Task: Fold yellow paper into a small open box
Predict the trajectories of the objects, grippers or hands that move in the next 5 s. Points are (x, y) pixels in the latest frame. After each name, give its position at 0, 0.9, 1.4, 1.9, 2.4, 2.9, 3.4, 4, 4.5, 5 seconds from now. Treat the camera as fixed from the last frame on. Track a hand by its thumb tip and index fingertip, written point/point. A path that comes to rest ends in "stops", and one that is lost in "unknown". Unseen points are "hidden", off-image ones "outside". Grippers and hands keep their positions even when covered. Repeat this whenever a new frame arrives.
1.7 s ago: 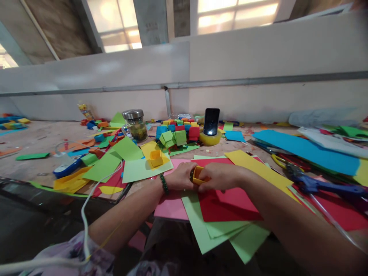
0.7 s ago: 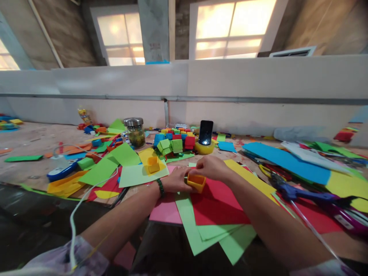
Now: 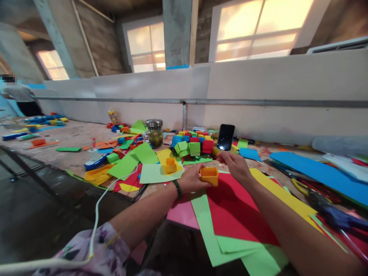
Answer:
small yellow paper box: (209, 176) (199, 167) stops
small yellow paper box: (171, 166) (161, 158) (154, 161) stops
yellow paper strip: (164, 158) (164, 158) (169, 159) (169, 163) (173, 170) stops
green paper strip: hidden hidden hidden hidden (147, 152) (147, 152) (177, 134) (240, 170) (217, 194) (218, 197)
large blue paper sheet: (319, 174) (319, 174) (319, 174) (319, 174) (319, 174) (319, 174) (319, 174) (319, 174) (319, 174) outside
left hand: (212, 186)/(208, 172) (160, 162)/(161, 161) (180, 177)/(178, 169) (182, 174)/(180, 169) (144, 147)/(139, 144) (143, 145)/(140, 143) (162, 144)/(159, 125) (230, 193)/(239, 183) (220, 179)/(218, 182) (222, 182)/(219, 184)
right hand: (220, 153)/(215, 160) (204, 172)/(203, 172) (206, 169)/(202, 163) (203, 172)/(200, 170) (205, 172)/(201, 171) (205, 173)/(202, 173) (213, 160)/(204, 156) (233, 156)/(232, 159) (262, 160)/(264, 159) (306, 177)/(312, 173)

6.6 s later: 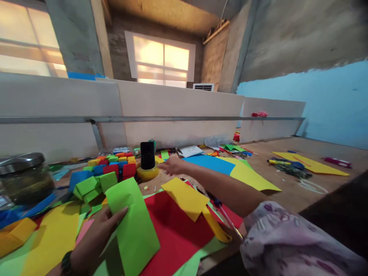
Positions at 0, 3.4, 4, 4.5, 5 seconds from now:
green paper strip: (133, 224) (157, 257) (146, 254) (152, 255) (96, 264)
green paper strip: hidden (173, 190) (173, 190) (174, 189) (132, 236)
left hand: (133, 207)/(134, 205) (123, 239)/(130, 230) outside/(149, 250) outside/(143, 264) outside
right hand: (161, 167)/(168, 172) (201, 235)/(202, 210) (174, 231)/(174, 220) (185, 202)/(186, 207) (169, 228)/(163, 215)

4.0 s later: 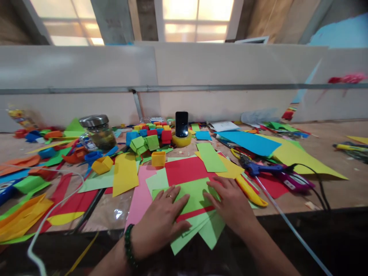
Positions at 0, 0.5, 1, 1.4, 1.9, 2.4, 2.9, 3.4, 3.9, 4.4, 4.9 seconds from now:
yellow paper strip: (230, 168) (230, 168) (230, 168) (213, 160) (215, 164) (195, 190) (194, 189) (195, 187) stops
green paper strip: (187, 196) (191, 199) (151, 194) (138, 205) (121, 208) stops
green paper strip: (211, 157) (209, 157) (175, 183) (158, 188) (124, 184) (135, 182) stops
left hand: (188, 221)/(189, 195) (173, 210)/(185, 202) (150, 204)/(150, 198) (189, 215)/(186, 189) (167, 183)/(162, 162) (163, 199)/(173, 188) (176, 201)/(177, 205) (170, 193)/(170, 189) (170, 191)/(169, 180) (171, 191)/(172, 181) (176, 203)/(187, 196)
right hand: (209, 188)/(209, 180) (220, 169)/(219, 174) (206, 185)/(199, 175) (227, 172)/(223, 168) (218, 170)/(214, 168) (218, 198)/(207, 196) (218, 199)/(215, 201) (214, 187)/(221, 193) stops

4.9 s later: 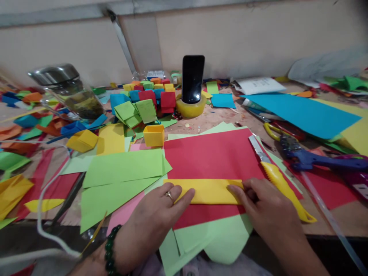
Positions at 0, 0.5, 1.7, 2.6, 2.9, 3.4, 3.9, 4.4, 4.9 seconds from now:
yellow paper strip: (204, 192) (207, 191) (209, 204) (187, 201) (185, 194) (188, 196) (188, 197) (191, 194) (191, 194)
left hand: (174, 203)/(191, 194) (199, 238)/(192, 201) (193, 221)/(180, 201) (148, 209)/(164, 198) (168, 214)/(172, 213) (163, 212)/(173, 209) (161, 210)/(171, 209) (164, 210)/(172, 211) (170, 216)/(174, 209)
right hand: (232, 186)/(244, 194) (211, 212)/(197, 204) (231, 187)/(235, 177) (225, 207)/(221, 213) (223, 206)/(216, 203) (223, 210)/(223, 209) (225, 209)/(219, 205) (230, 209)/(223, 204) (222, 212)/(221, 199)

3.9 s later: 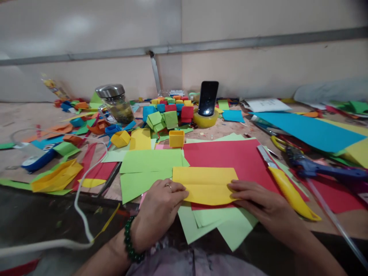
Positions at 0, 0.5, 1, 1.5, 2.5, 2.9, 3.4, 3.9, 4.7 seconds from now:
yellow paper strip: (141, 140) (141, 140) (141, 140) (141, 140) (140, 139) (144, 137) (190, 175) (207, 187) (217, 196)
left hand: (182, 195)/(191, 196) (185, 194)/(192, 197) (190, 200)/(193, 196) (186, 197)/(190, 193) (146, 143)/(134, 147) (137, 139)/(134, 140) (200, 196)/(204, 193) (209, 216)/(210, 201) (201, 242)/(200, 184)
right hand: (237, 200)/(231, 197) (241, 199)/(235, 197) (233, 202)/(232, 193) (233, 201)/(230, 191) (236, 200)/(233, 192) (233, 195)/(230, 189) (279, 196)/(259, 166) (244, 192)/(242, 177) (249, 205)/(248, 179)

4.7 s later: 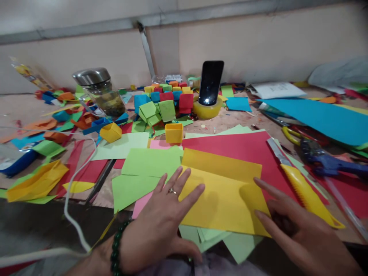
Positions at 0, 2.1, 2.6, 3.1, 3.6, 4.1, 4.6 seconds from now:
yellow paper strip: (221, 202) (256, 218) (264, 181) (270, 149) (258, 153) stops
green paper strip: (151, 162) (151, 162) (151, 162) (152, 160) (76, 142) (123, 144) (269, 196)
left hand: (203, 257)/(202, 188) (200, 201)/(201, 163) (187, 192)/(189, 165) (139, 173)/(139, 161) (67, 156)/(63, 137) (87, 162)/(85, 143) unknown

